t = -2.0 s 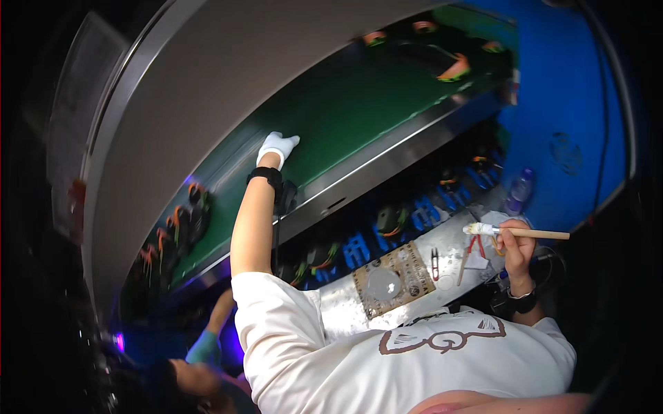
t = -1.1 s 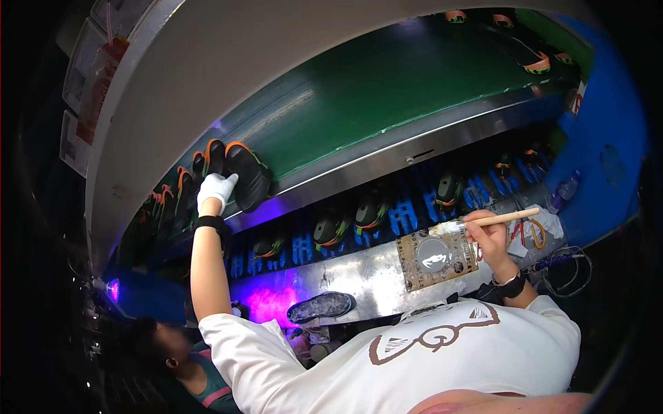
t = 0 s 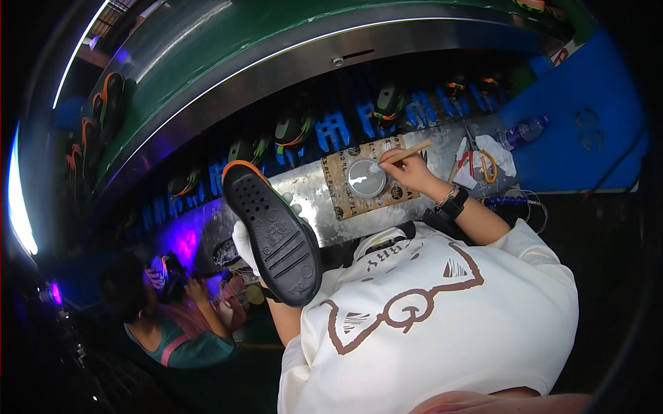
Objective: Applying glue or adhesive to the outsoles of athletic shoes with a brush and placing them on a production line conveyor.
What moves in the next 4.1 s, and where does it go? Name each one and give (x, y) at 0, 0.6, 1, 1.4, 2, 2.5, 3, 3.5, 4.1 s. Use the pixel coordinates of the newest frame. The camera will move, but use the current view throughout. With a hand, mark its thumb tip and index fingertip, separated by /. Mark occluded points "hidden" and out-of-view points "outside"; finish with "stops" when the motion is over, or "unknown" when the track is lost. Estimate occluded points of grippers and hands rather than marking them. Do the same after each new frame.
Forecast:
wooden-handled glue brush: (400, 156) (396, 158) (411, 130) (394, 131) (396, 139) (395, 122) (399, 167) (420, 161) (409, 115)
black outsole with orange heel: (271, 233) (286, 235) (309, 233) (319, 242) (323, 240) (330, 230) (319, 211) (304, 199) (316, 210)
left hand: (237, 223)/(269, 189) (273, 214)/(302, 203) (288, 203)/(313, 195) (305, 202)/(324, 195) (300, 200)/(327, 198) (306, 190)/(327, 183) (296, 170)/(304, 155) (277, 158)/(288, 140) (298, 171)/(300, 141)
right hand: (383, 167)/(382, 164) (384, 167)/(383, 164) (384, 144)/(380, 139) (367, 150)/(364, 145) (369, 156)/(367, 152) (366, 141)/(364, 138) (363, 189)/(361, 186) (383, 193)/(378, 185) (377, 128)/(372, 120)

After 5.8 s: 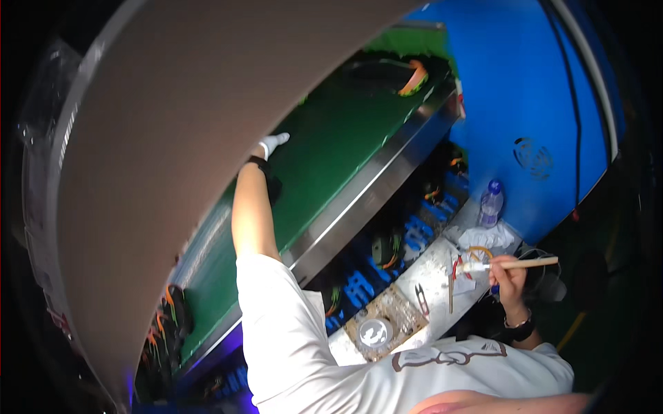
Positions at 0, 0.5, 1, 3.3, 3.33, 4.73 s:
wooden-handled glue brush: (508, 265) (426, 291) hidden (331, 350) (330, 352) (313, 360)
black outsole with orange heel: (179, 310) (177, 305) (193, 333) (251, 348) (250, 348) (287, 362)
left hand: (283, 138)/(256, 136) (193, 316)/(177, 315) (210, 361)/(183, 362) (272, 360)/(246, 347) (272, 360)/(245, 347) (286, 364)/(282, 347)
right hand: (493, 267)/(490, 263) (412, 300)/(409, 294) unknown

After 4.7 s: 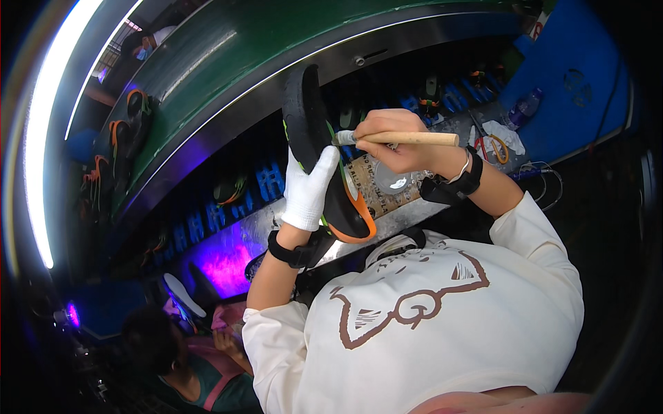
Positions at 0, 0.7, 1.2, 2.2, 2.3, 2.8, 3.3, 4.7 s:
wooden-handled glue brush: (396, 138) (398, 189) (431, 135) (548, 154) (536, 138) (475, 131) (450, 137) (410, 159)
black outsole with orange heel: (322, 157) (294, 151) (322, 135) outside outside outside outside hidden
black outsole with orange heel: (138, 118) (138, 118) (138, 118) (138, 118) (138, 118) (138, 118) (168, 120) (290, 224)
left hand: (331, 151)/(320, 134) (305, 143)/(290, 129) (326, 125)/(312, 112) outside outside (138, 152)/(129, 138) (153, 158)/(153, 160) (259, 234)/(273, 191)
right hand: (361, 146)/(361, 140) (366, 198)/(365, 191) (402, 153)/(399, 149) (537, 150)/(536, 144) (522, 135)/(520, 130) (457, 134)/(455, 128) (430, 145)/(427, 138) (401, 169)/(400, 167)

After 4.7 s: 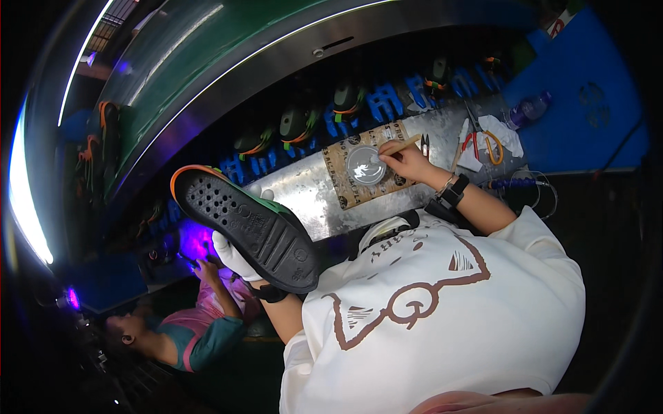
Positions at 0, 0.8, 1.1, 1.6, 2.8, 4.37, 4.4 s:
wooden-handled glue brush: (394, 150) (391, 128) (385, 129) (385, 128) (394, 146) (398, 94) (399, 94)
black outsole with orange heel: (247, 228) (321, 225) (324, 233) (322, 229) (320, 203) (316, 215) (317, 215)
left hand: (220, 235)/(237, 190) (298, 189)/(322, 186) (306, 196)/(331, 195) (298, 193)/(324, 191) (293, 167)/(304, 155) (282, 176)/(303, 159) (283, 176)/(303, 159)
right hand: (382, 160)/(381, 157) (366, 146)/(361, 141) (360, 147)/(353, 142) (360, 144)/(357, 139) (361, 172)/(360, 167) (379, 105)/(371, 105) (378, 104)/(371, 104)

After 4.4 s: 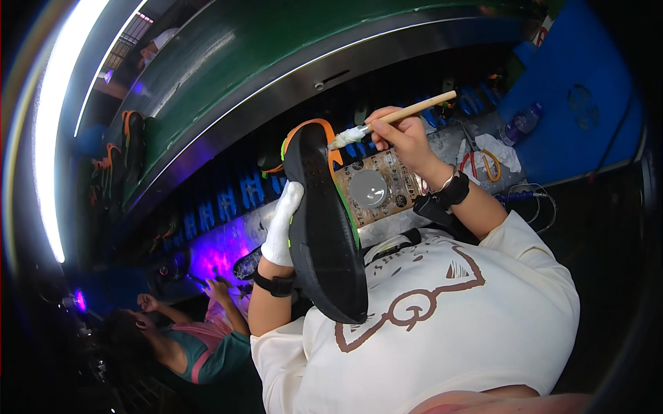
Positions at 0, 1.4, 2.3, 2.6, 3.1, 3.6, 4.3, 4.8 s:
wooden-handled glue brush: (394, 117) (451, 120) (490, 126) (441, 129) (412, 148) (425, 165) (406, 174) (403, 154)
black outsole with orange heel: (324, 220) (190, 95) hidden hidden hidden hidden hidden hidden
black outsole with orange heel: (133, 143) (133, 143) (136, 142) (137, 141) (148, 155) (131, 205) (293, 243) (234, 170)
left hand: (295, 188)/(313, 176) (175, 131)/(144, 123) (188, 68)/(163, 67) (152, 158)/(139, 165) (171, 188)/(136, 202) (101, 220)/(101, 192) (280, 247)/(296, 232) (260, 188)/(242, 170)
right hand: (376, 127)/(371, 127) (449, 112)/(446, 130) (485, 121)/(479, 130) (437, 124)/(432, 133) (406, 141)/(400, 150) (407, 165)/(406, 167) (388, 181)/(390, 178) (372, 165)/(372, 161)

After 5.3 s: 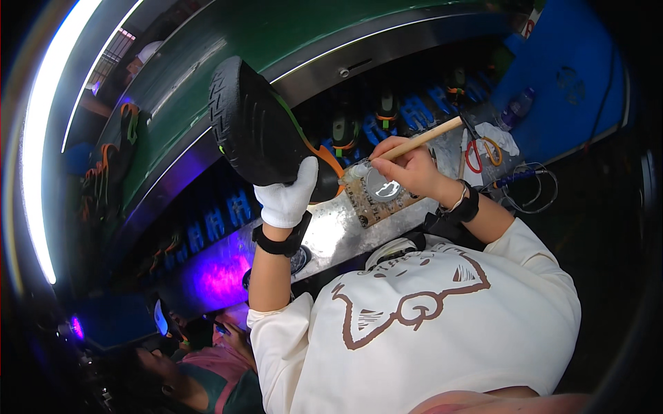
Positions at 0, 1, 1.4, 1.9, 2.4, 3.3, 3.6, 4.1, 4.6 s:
wooden-handled glue brush: (404, 148) (409, 171) (396, 166) (384, 151) (399, 183) (556, 178) (538, 145) (481, 122) (448, 130)
black outsole with orange heel: (269, 135) (300, 157) (310, 163) (314, 170) (289, 170) outside stops
black outsole with orange heel: (128, 126) (128, 126) (128, 126) (128, 126) (128, 126) (128, 126) (128, 126) (131, 142) (133, 159)
left hand: (299, 161)/(286, 137) (313, 158)/(305, 143) (324, 165)/(313, 146) (336, 172)/(319, 153) (307, 170)/(293, 154) outside outside (140, 149)/(129, 151) (143, 162)/(142, 153)
right hand: (374, 166)/(373, 162) (378, 193)/(377, 188) (362, 179)/(362, 173) (348, 148)/(348, 140) (370, 204)/(368, 199) (544, 170)/(543, 166) (528, 142)/(526, 138) (468, 125)/(465, 121) (433, 137)/(432, 132)

